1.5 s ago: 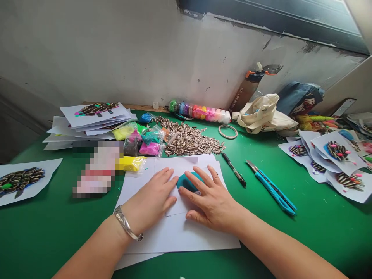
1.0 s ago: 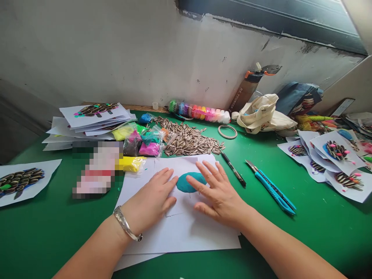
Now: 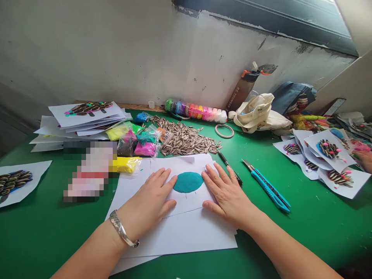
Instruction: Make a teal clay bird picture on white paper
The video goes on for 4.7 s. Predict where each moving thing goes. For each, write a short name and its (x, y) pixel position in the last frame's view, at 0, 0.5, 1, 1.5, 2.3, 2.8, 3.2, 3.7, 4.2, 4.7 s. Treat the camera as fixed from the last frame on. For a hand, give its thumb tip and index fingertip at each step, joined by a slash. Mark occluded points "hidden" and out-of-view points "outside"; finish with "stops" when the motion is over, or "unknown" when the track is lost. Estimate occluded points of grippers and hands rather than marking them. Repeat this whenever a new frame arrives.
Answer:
left hand: (173, 198)/(178, 178) (172, 198)/(177, 178) (172, 199)/(177, 178) (176, 198)/(180, 176) (183, 209)/(186, 182) (178, 207)/(179, 175) (177, 205)/(176, 176) (177, 204)/(172, 173) stops
right hand: (202, 203)/(201, 174) (200, 203)/(200, 174) (204, 191)/(199, 172) (203, 193)/(198, 173) (185, 189)/(183, 173) (184, 194)/(182, 172) (179, 198)/(176, 177) (178, 200)/(173, 182) (178, 199)/(172, 184) (179, 199)/(172, 186)

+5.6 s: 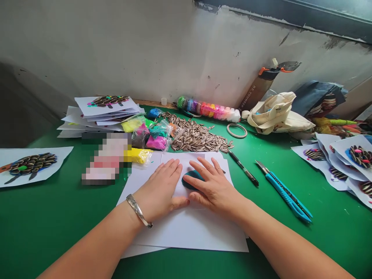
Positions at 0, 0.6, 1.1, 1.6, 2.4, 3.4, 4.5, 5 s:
small dark seed-shaped piece: (224, 171) (224, 171) (224, 171) (224, 171) (224, 171) (224, 171) (218, 169) (215, 168)
left hand: (187, 200)/(184, 168) (187, 199)/(184, 168) (188, 202)/(190, 173) (188, 201)/(192, 175) (188, 202)/(193, 175) (189, 199)/(192, 171) (180, 183)/(182, 184) (175, 195)/(178, 193)
right hand: (191, 195)/(185, 180) (213, 179)/(205, 164) (210, 204)/(199, 181) (215, 217)/(201, 193) (216, 197)/(204, 177) (227, 172)/(219, 161) (226, 171)/(217, 173) (218, 167)/(214, 166)

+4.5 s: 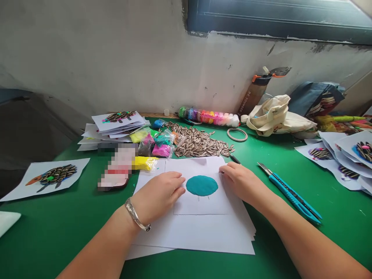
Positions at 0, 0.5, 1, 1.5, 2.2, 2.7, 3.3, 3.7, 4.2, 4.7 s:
small dark seed-shaped piece: (221, 172) (216, 171) (191, 181) (189, 181) (190, 181) (190, 181) (189, 181) (196, 173) (208, 162) (209, 161)
left hand: (185, 187)/(187, 187) (181, 198)/(183, 197) (183, 196)/(181, 199) (184, 196)/(184, 198) (186, 197)/(186, 196) (185, 198)/(187, 194) (186, 199)/(188, 193) (185, 199)/(188, 192) (186, 197)/(189, 190) (185, 196)/(189, 187)
right hand: (228, 174)/(220, 176) (219, 170)/(216, 170) (197, 181)/(190, 182) (193, 181)/(189, 182) (193, 180)/(189, 184) (196, 180)/(191, 178) (195, 180)/(191, 183) (200, 172)/(197, 174) (213, 162)/(210, 164) (215, 161)/(211, 162)

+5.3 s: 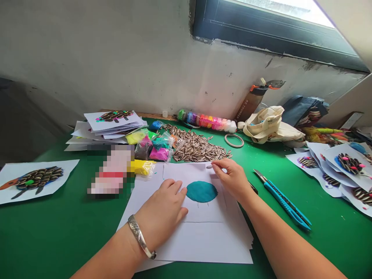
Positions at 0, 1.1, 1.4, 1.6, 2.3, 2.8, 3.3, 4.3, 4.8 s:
left hand: (185, 208)/(186, 197) (183, 203)/(185, 202) (184, 203)/(184, 198) (185, 203)/(186, 198) (184, 202)/(185, 201) (185, 202)/(185, 201) (183, 201)/(181, 205) (183, 204)/(185, 203) (183, 196)/(181, 200)
right hand: (214, 166)/(210, 167) (207, 189)/(195, 190) (209, 190)/(194, 188) (199, 192)/(189, 187) (191, 200)/(185, 193) (192, 204)/(186, 196) (211, 182)/(204, 178) (212, 200)/(202, 198) (187, 170)/(181, 173)

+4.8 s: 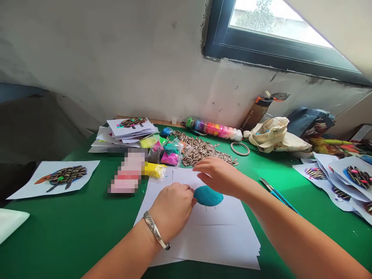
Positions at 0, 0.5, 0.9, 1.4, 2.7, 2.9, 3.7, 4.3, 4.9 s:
plastic bag of dark gray clay: (155, 153) (155, 153) (154, 156) (153, 158) (196, 186) (197, 188) (199, 190) (203, 196) (201, 199)
left hand: (193, 198)/(191, 202) (192, 202)/(191, 205) (194, 203)/(192, 204) (194, 203)/(193, 204) (206, 190)/(204, 186) (208, 190)/(206, 189) (209, 193)/(206, 196) (211, 199)/(209, 197) (208, 203)/(205, 198)
right hand: (197, 174)/(191, 177) (156, 148)/(159, 148) (160, 149)/(159, 150) (155, 146)/(156, 148) (212, 179)/(208, 186) (211, 182)/(211, 191) (212, 183)/(212, 194) (219, 185)/(220, 199) (212, 193)/(210, 205)

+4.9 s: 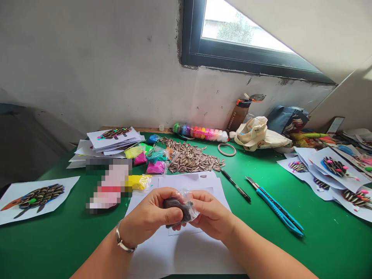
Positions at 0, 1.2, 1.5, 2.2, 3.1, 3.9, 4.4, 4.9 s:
plastic bag of dark gray clay: (180, 208) (179, 205) (178, 205) (176, 197) (180, 207) (178, 204) (169, 192) (163, 183)
left hand: (184, 212)/(184, 206) (191, 199)/(188, 206) (191, 198)/(188, 205) (186, 191)/(184, 194) (192, 204)/(189, 207) (189, 194)/(188, 199) unknown
right hand: (190, 201)/(191, 213) (189, 217)/(188, 209) (189, 210)/(189, 210) (192, 190)/(194, 191) (192, 200)/(194, 197) (189, 193)/(195, 202) (197, 182)/(196, 179) (196, 184)/(195, 182)

